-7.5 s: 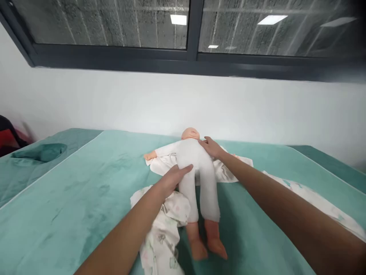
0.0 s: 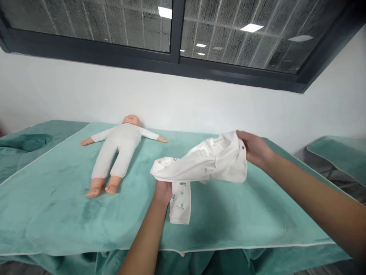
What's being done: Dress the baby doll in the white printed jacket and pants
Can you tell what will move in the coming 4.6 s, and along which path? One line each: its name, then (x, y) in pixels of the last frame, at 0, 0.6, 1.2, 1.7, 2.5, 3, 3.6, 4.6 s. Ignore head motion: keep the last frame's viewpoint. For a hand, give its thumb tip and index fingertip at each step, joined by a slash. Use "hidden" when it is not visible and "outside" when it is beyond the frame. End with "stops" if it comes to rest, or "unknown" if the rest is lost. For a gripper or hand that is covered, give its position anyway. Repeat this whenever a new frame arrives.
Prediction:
white printed baby jacket: (203, 164) (200, 193) (207, 189) (205, 187) (194, 171) (184, 169) (181, 165) (185, 164)
left hand: (168, 163)/(173, 159) (152, 178)/(152, 177) (193, 164)/(196, 164) (206, 145)/(206, 146) (148, 148)/(149, 145) (163, 150)/(164, 147) (168, 151)/(170, 146) (174, 150)/(173, 150)

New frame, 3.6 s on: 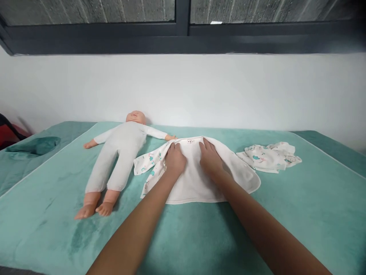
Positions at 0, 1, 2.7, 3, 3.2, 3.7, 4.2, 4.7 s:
white printed baby jacket: (194, 172) (199, 169) (201, 169) stops
left hand: (177, 155)/(180, 148) (185, 153)/(183, 152) (195, 158)/(194, 153) stops
right hand: (207, 156)/(200, 145) (250, 159)/(244, 152) (249, 147)/(251, 146) unknown

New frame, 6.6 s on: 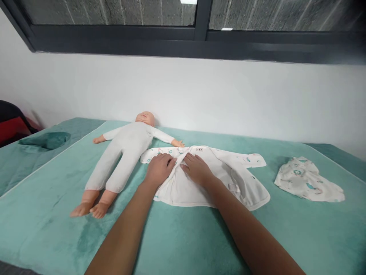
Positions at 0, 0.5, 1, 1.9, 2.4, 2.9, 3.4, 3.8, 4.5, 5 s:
left hand: (175, 159)/(173, 165) (177, 172)/(173, 166) (161, 191)/(162, 186) (164, 189)/(163, 195) (149, 190)/(143, 183) (154, 185)/(154, 182) (156, 193)/(160, 184) (162, 193)/(166, 189) (170, 198)/(175, 194) (175, 205)/(174, 213)
right hand: (182, 165)/(181, 160) (187, 151)/(186, 147) (187, 150)/(187, 146) (182, 166)/(171, 156) (183, 158)/(177, 154) (174, 166)/(170, 156) (174, 165)/(174, 153) (177, 154)/(174, 149) (200, 141)/(197, 144) (177, 177)/(181, 163)

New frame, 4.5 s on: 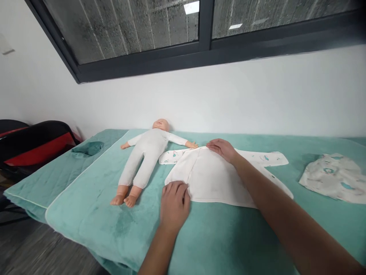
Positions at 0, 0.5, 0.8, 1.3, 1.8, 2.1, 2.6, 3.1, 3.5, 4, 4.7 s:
baby doll with white cloth body: (152, 145) (152, 145) (152, 145) (149, 147) (155, 143) (171, 139) (221, 158) (222, 163) (224, 165) (227, 165) (225, 169)
white printed baby jacket: (220, 177) (216, 180) (216, 180) (216, 180) (216, 180) (216, 180) (216, 180) (216, 180) (202, 181) stops
left hand: (186, 193)/(190, 190) (190, 198)/(190, 206) (145, 186)/(150, 178) (138, 155)/(141, 154) (139, 140)/(149, 143) (152, 141)/(160, 140) (215, 164)/(216, 159) (205, 159)/(207, 169) (192, 162)/(194, 159) (181, 153)/(182, 154) (190, 154)/(192, 157)
right hand: (212, 142)/(209, 144) (191, 175)/(194, 163) (189, 197)/(185, 190) (148, 145)/(155, 136) (156, 124)/(162, 132) (168, 114)/(175, 124) (222, 133)/(222, 141) (195, 148)/(194, 145) (189, 147)/(190, 144) (193, 147)/(195, 145) (194, 151)/(195, 150)

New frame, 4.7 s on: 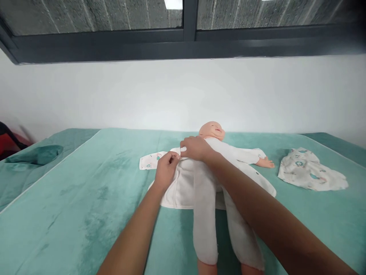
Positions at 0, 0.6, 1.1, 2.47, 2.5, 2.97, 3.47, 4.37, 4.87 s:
baby doll with white cloth body: (213, 170) (214, 164) (210, 160) (205, 170) (204, 170) (198, 166) (192, 164) (200, 175) (200, 175)
white printed baby jacket: (192, 183) (197, 179) (201, 178) (217, 175) (217, 175) (219, 178) (215, 175) (206, 170) (200, 173)
left hand: (178, 157)/(180, 160) (173, 155)/(174, 158) (183, 158)/(185, 153) (227, 155)/(224, 151) (228, 156)/(225, 152) (227, 151)/(226, 144) (215, 145)/(218, 143) (198, 139)/(202, 140) (183, 164)/(185, 162)
right hand: (181, 153)/(183, 151) (235, 147)/(238, 150) (221, 146)/(229, 142) (250, 157)/(246, 153) (250, 157)/(246, 153) (252, 152)/(250, 146) unknown

